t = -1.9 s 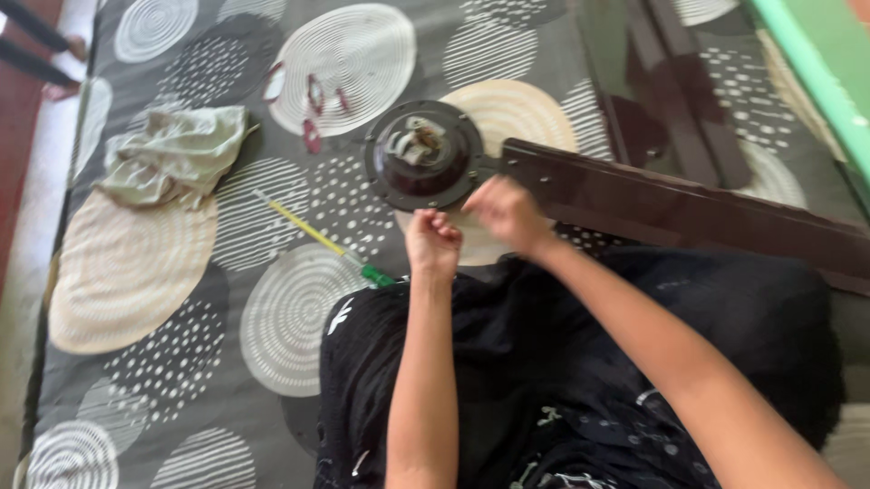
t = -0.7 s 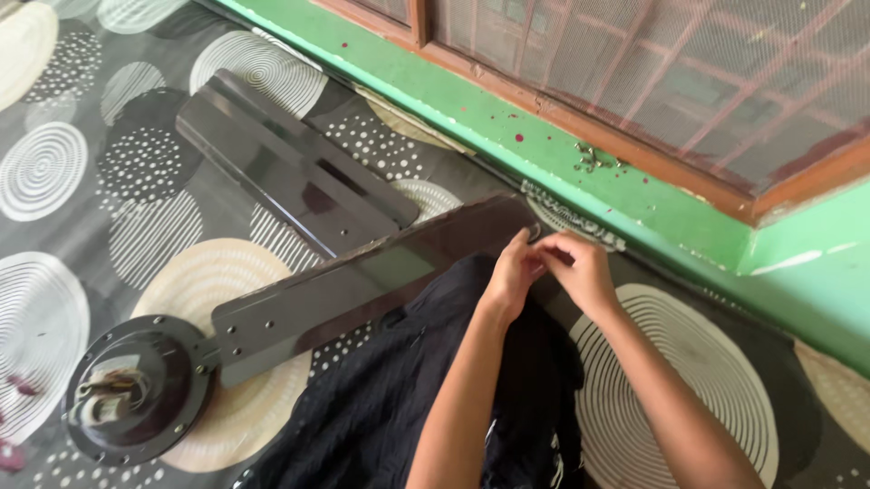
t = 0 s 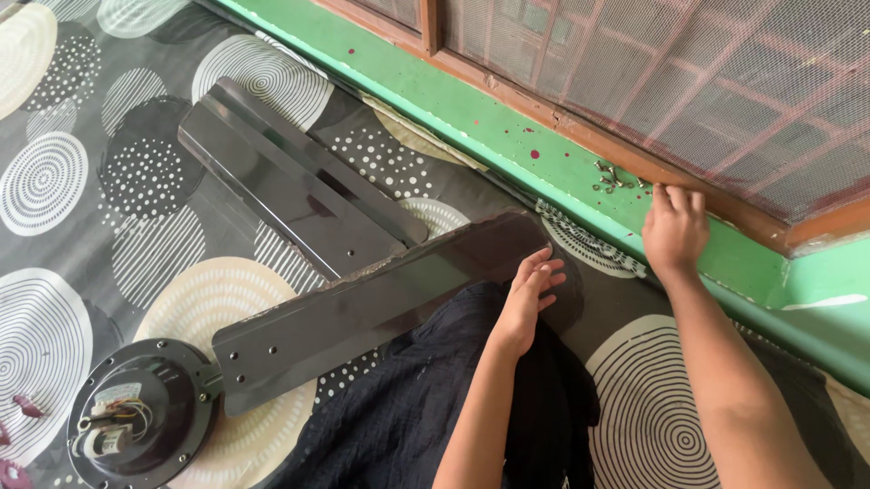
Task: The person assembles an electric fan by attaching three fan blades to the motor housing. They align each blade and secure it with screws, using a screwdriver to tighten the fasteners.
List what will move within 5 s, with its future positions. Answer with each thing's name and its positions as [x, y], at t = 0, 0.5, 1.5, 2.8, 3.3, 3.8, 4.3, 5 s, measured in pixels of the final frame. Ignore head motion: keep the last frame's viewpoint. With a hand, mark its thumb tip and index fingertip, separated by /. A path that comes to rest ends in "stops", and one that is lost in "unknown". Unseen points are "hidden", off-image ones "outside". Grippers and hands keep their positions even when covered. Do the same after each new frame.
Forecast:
left hand: [543, 266]/[550, 249] [544, 275]/[544, 253] [192, 481]/[189, 476] [162, 486]/[189, 457] outside/[187, 458] [161, 487]/[188, 458] [158, 487]/[187, 456] [165, 481]/[190, 453]
right hand: [656, 206]/[658, 190] [625, 191]/[629, 192] [210, 377]/[206, 371] [191, 395]/[192, 388] [192, 401]/[192, 393] [186, 411]/[174, 401] [192, 393]/[183, 391] [188, 401]/[185, 393]

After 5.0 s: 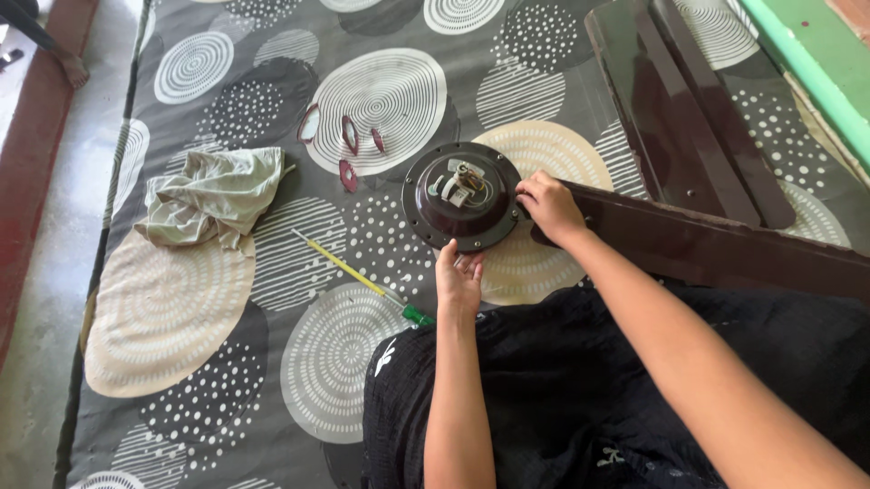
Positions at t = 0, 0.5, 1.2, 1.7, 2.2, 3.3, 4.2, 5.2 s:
round dark brown fan motor housing: [462, 197] [462, 193] [453, 194] [453, 194] [451, 191] [455, 193] [459, 194] [445, 237]
dark brown fan blade: [720, 253] [720, 253] [720, 253] [720, 253] [720, 253] [720, 253] [720, 253] [670, 86]
left hand: [451, 242]/[462, 239] [450, 241]/[462, 238] [442, 242]/[452, 242] [441, 241]/[453, 241] [440, 241]/[452, 242] [442, 241]/[453, 241] [415, 239]/[419, 237] [456, 282]/[456, 273]
right hand: [517, 196]/[520, 189] [513, 191]/[523, 189] [514, 197]/[515, 189] [507, 196]/[516, 189] [507, 196]/[508, 185] [513, 192]/[511, 184] [516, 191]/[516, 178] [611, 144]/[619, 137]

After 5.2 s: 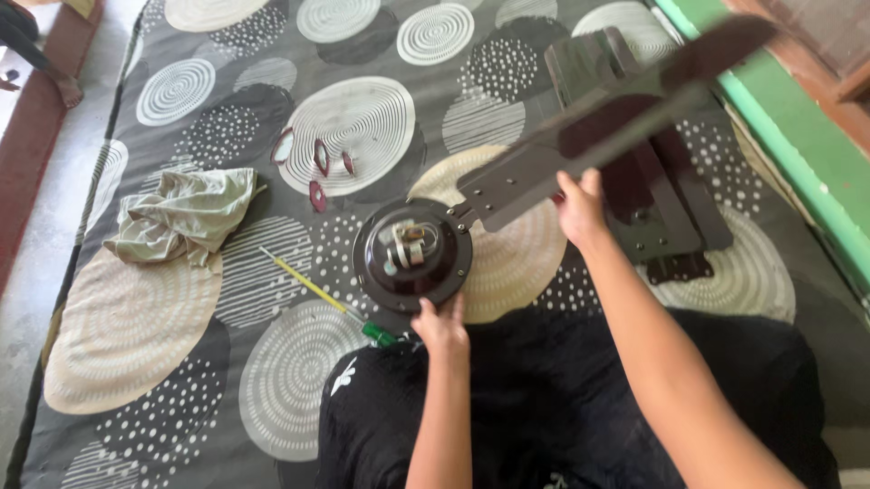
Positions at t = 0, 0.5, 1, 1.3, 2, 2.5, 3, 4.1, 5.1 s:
round dark brown fan motor housing: [413, 255] [427, 262] [438, 264] [476, 261] [487, 248] [528, 286] [535, 282] stops
dark brown fan blade: [612, 125] [459, 102] [414, 117] [355, 144] [340, 162] [360, 184] stops
left hand: [422, 299]/[423, 290] [396, 276]/[391, 268] [422, 306]/[393, 302] [507, 323]/[467, 319] [455, 276]/[457, 274] [466, 271]/[454, 269] [470, 264]/[474, 254] [485, 243]/[481, 238] [472, 265]/[470, 257]
right hand: [563, 174]/[570, 169] [503, 218]/[499, 221] [502, 265]/[496, 263] [524, 231]/[521, 228] [535, 217]/[542, 227] [575, 253]/[583, 263] stops

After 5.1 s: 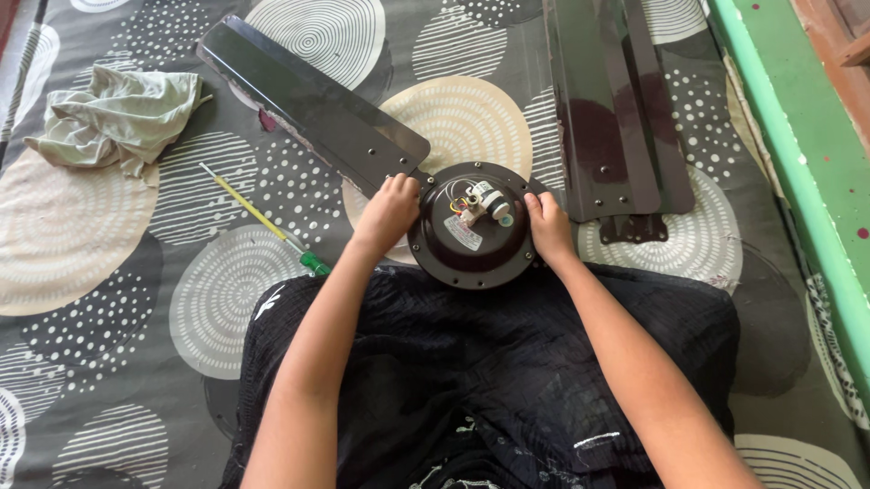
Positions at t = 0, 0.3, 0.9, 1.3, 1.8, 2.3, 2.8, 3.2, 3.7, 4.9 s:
dark brown fan blade: [313, 101] [310, 100] [308, 98] [309, 99] [307, 107] [306, 104] [314, 106] [312, 104] [314, 105] [304, 117]
dark brown fan blade: [602, 103] [602, 103] [602, 103] [602, 103] [597, 106] [567, 104] [576, 99] [587, 95] [614, 67] [668, 109]
left hand: [416, 203]/[414, 194] [413, 201]/[418, 192] [430, 180]/[426, 178] [431, 180]/[425, 177] [436, 188]/[422, 177] [421, 188]/[434, 176] [441, 187]/[430, 183] [424, 200]/[413, 196] [415, 204]/[419, 197] [420, 259]/[421, 259]
right hand: [528, 196]/[532, 209] [526, 197]/[529, 207] [525, 196]/[529, 209] [536, 193]/[555, 195] [603, 213]/[642, 199] [570, 201]/[589, 212] [581, 183]/[578, 182] [617, 159]/[615, 158] [632, 134]/[619, 124] [573, 189]/[583, 187]

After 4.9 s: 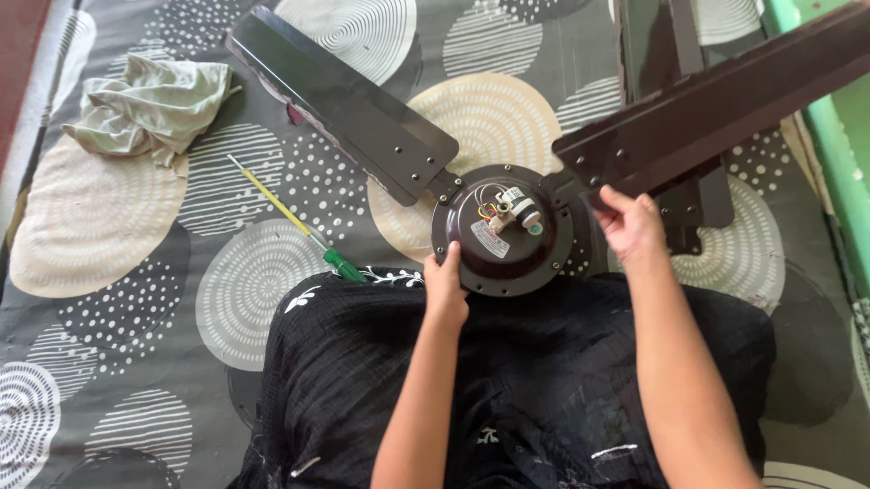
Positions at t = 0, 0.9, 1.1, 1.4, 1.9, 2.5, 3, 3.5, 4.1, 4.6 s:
round dark brown fan motor housing: [502, 231] [429, 210] [418, 219] stops
dark brown fan blade: [343, 105] [350, 56] [349, 74] stops
dark brown fan blade: [714, 109] [692, 158] [680, 160] [689, 157] [663, 246] [676, 272] [679, 269] [678, 268] [627, 185] [664, 177]
left hand: [447, 250]/[448, 251] [362, 204]/[359, 202] [338, 225]/[370, 234] outside outside [489, 249]/[506, 255] [490, 250]/[509, 256] [485, 249]/[499, 250] [477, 245]/[487, 240] [433, 210]/[423, 180]
right hand: [606, 188]/[617, 186] [534, 247]/[537, 245] [578, 236]/[557, 177] [587, 206]/[568, 180] [560, 235]/[552, 216] [562, 269]/[543, 241] [560, 270]/[537, 240] [558, 266]/[530, 237] [590, 247]/[582, 211] outside

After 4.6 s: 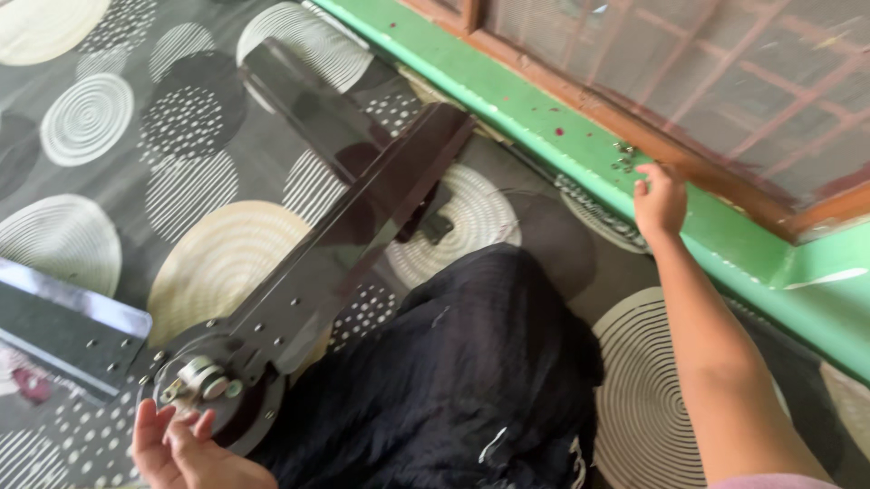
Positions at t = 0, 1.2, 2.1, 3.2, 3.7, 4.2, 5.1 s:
dark brown fan blade: [356, 234] [384, 237] [440, 285] [430, 283] [432, 282] [436, 282] [423, 288]
small metal screw: hidden [328, 285] [274, 346] [253, 362] hidden hidden hidden
left hand: [177, 427]/[145, 412] [326, 359]/[349, 346] [349, 358]/[349, 356] [334, 346]/[347, 350] stops
right hand: [639, 182]/[641, 170] [337, 284]/[327, 271] [277, 350]/[265, 341] [261, 361]/[254, 359] [260, 363]/[257, 357] [264, 356]/[264, 350] [250, 355]/[254, 348]

